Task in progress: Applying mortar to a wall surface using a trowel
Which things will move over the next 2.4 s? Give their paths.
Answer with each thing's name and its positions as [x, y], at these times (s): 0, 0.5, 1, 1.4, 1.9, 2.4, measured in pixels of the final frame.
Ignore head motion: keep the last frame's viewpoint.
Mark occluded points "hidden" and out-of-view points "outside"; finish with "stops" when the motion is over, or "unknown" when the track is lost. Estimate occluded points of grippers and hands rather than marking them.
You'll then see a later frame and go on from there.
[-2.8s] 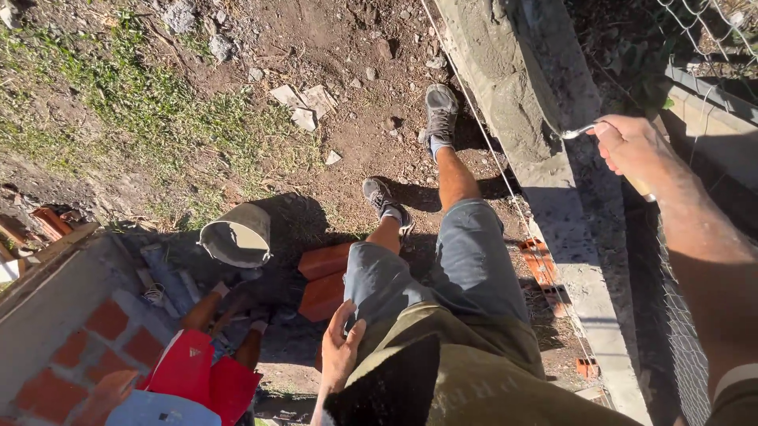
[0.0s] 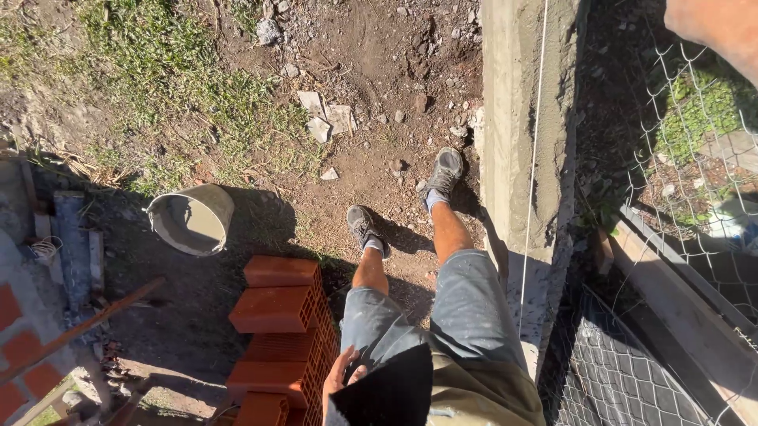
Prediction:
steel masonry trowel with wooden handle: hidden hidden hidden [661, 105] [580, 139] [602, 220]

